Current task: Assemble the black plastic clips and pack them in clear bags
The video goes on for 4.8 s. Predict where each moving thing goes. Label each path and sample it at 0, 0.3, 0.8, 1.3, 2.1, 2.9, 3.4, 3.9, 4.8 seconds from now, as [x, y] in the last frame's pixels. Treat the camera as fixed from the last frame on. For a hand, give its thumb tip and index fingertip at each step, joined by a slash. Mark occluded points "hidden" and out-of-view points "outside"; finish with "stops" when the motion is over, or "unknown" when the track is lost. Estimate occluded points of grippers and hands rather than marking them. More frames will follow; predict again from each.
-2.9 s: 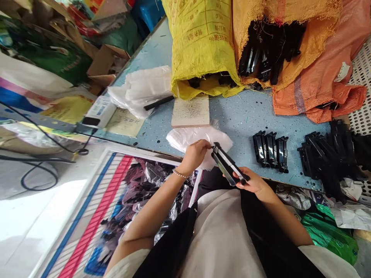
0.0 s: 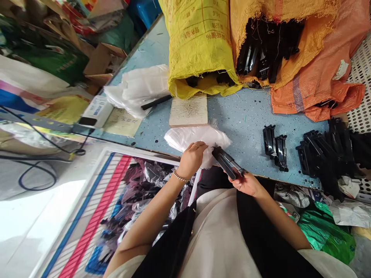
black plastic clip: [228, 164] [231, 158] [185, 186] hidden hidden hidden hidden hidden hidden
black plastic clip: [270, 141] [270, 141] [270, 141] [251, 145] [235, 162] [223, 155] [156, 207] hidden hidden
black plastic clip: [281, 153] [281, 153] [281, 153] [281, 153] [281, 153] [281, 153] [280, 147] [259, 153] [231, 168]
clear plastic bag: [207, 157] [216, 148] [181, 174] hidden hidden hidden hidden hidden hidden
clear plastic bag: hidden hidden hidden hidden [207, 154] [217, 147] [163, 200] hidden hidden
left hand: [201, 150]/[209, 146] [215, 167]/[227, 154] [190, 200]/[198, 186] [166, 185]/[165, 184] [210, 149]/[209, 154] [218, 169]/[230, 154] [172, 204]/[170, 203] [176, 169]/[176, 170] [205, 148]/[208, 149]
right hand: [234, 170]/[230, 173] [233, 163]/[228, 169] [245, 159]/[240, 156] [257, 151]/[248, 150] [243, 174]/[242, 177] [227, 166]/[226, 167] [273, 148]/[276, 142] [259, 159]/[257, 157] [236, 176]/[235, 178]

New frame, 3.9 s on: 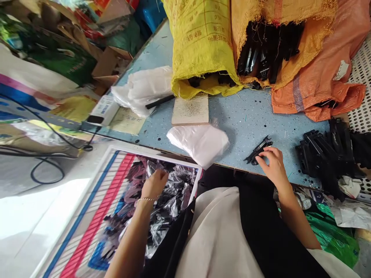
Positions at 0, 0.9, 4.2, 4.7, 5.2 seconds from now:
black plastic clip: [259, 151] [230, 165] hidden hidden hidden
bunch of black plastic parts: [266, 53] [266, 53] [265, 74] [268, 89] [269, 86]
left hand: [177, 166]/[177, 167] [206, 146]/[208, 147] unknown
right hand: [258, 158]/[257, 156] [235, 174]/[234, 175] [284, 53]/[286, 48] [281, 100]/[281, 98] [307, 95]/[309, 88]

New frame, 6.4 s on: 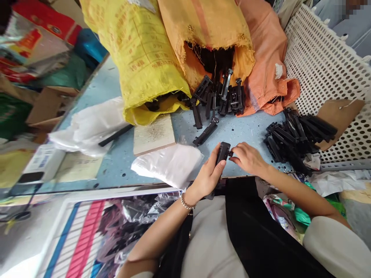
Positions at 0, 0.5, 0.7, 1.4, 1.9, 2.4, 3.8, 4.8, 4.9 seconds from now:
black plastic clip: [221, 158] [218, 158] [223, 157] [230, 151] [234, 150] stops
black plastic clip: [206, 133] [206, 133] [206, 133] [206, 133] [221, 147] [228, 153] [221, 151] stops
black plastic clip: hidden hidden hidden hidden hidden hidden [240, 121] [215, 146] [212, 146]
left hand: [223, 160]/[220, 146] [224, 159]/[218, 145] [227, 159]/[222, 145] [231, 146]/[229, 144] [217, 133]/[228, 140] unknown
right hand: [229, 156]/[234, 159] [229, 152]/[234, 161] [228, 153]/[237, 159] [231, 171]/[238, 170] [240, 146]/[240, 144] [237, 141]/[236, 153] [252, 130]/[248, 138] [218, 171]/[225, 174] [217, 166]/[223, 173]

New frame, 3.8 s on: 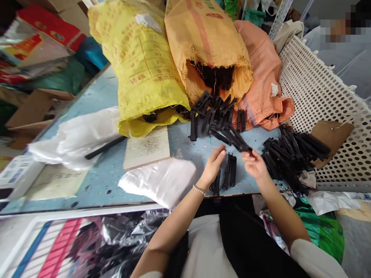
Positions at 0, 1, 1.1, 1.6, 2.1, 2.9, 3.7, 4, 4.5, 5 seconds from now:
black plastic clip: [230, 171] [230, 171] [230, 171] [230, 171] [230, 171] [235, 171] [247, 175] stops
black plastic clip: [239, 141] [213, 165] [210, 165] [216, 174] [228, 175] stops
black plastic clip: hidden [211, 143] [211, 143] [216, 141] [221, 179] [203, 170] hidden hidden hidden hidden
black plastic clip: [242, 120] [242, 120] [242, 120] [242, 120] [242, 120] [242, 120] [217, 162] [220, 172] [219, 173] [214, 175]
left hand: [223, 152]/[226, 147] [214, 160]/[214, 158] [211, 162]/[202, 155] [213, 166]/[209, 157] [225, 168]/[226, 173] [203, 162]/[198, 155] [216, 158]/[213, 145] [222, 169]/[220, 154] [225, 181]/[212, 157] [217, 175]/[210, 155]
right hand: [250, 148]/[245, 156] [215, 192]/[222, 194] [214, 185]/[220, 193] [218, 145]/[218, 150] [223, 159]/[227, 158] [233, 170]/[231, 166] [228, 164]/[225, 164] [230, 161]/[230, 157] [227, 157]/[233, 175] [225, 163]/[229, 175]

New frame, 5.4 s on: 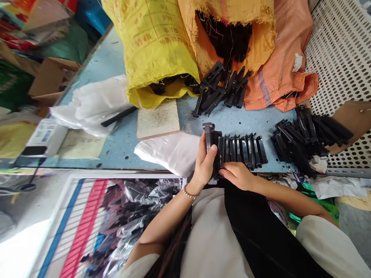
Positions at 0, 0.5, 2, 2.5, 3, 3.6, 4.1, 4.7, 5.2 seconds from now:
black plastic clip: [226, 149] [226, 149] [226, 149] [217, 158] [218, 159] [212, 163] [198, 165] [203, 165] [158, 206]
black plastic clip: [211, 147] [216, 149] [147, 207] hidden hidden hidden hidden hidden hidden
clear plastic bag: hidden [185, 149] [159, 191] hidden hidden hidden hidden hidden hidden
clear plastic bag: hidden hidden hidden hidden [183, 158] [183, 159] [181, 161] [184, 152] [156, 190]
left hand: [212, 145]/[205, 130] [197, 159]/[193, 157] [157, 212]/[164, 198] unknown
right hand: [220, 169]/[225, 177] [221, 163]/[219, 165] [210, 166]/[200, 165] [225, 142]/[217, 143] [224, 168]/[222, 167] [219, 172]/[214, 176] [208, 173]/[203, 176] [211, 173]/[204, 179] [221, 162]/[210, 159]

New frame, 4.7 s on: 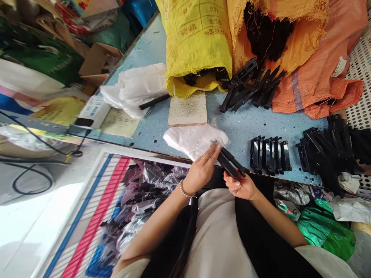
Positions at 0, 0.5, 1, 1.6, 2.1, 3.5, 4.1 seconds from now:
black plastic clip: [275, 155] [275, 155] [275, 155] [275, 155] [275, 155] [259, 155] [246, 156]
black plastic clip: [259, 154] [259, 154] [255, 157] [242, 157] [225, 162] hidden hidden
black plastic clip: [228, 161] [182, 193] hidden hidden hidden hidden hidden
clear plastic bag: [213, 145] [180, 177] hidden hidden hidden hidden hidden
clear plastic bag: hidden hidden hidden [210, 149] [205, 156] hidden hidden
left hand: [210, 162]/[221, 148] [181, 202]/[190, 192] [176, 172]/[175, 172] [211, 144]/[208, 148] [205, 146]/[207, 145] unknown
right hand: [234, 170]/[226, 174] [246, 161]/[235, 157] [259, 143]/[250, 144] [246, 170]/[244, 176] [235, 173]/[232, 174] [268, 147]/[261, 144] [250, 169]/[249, 169]

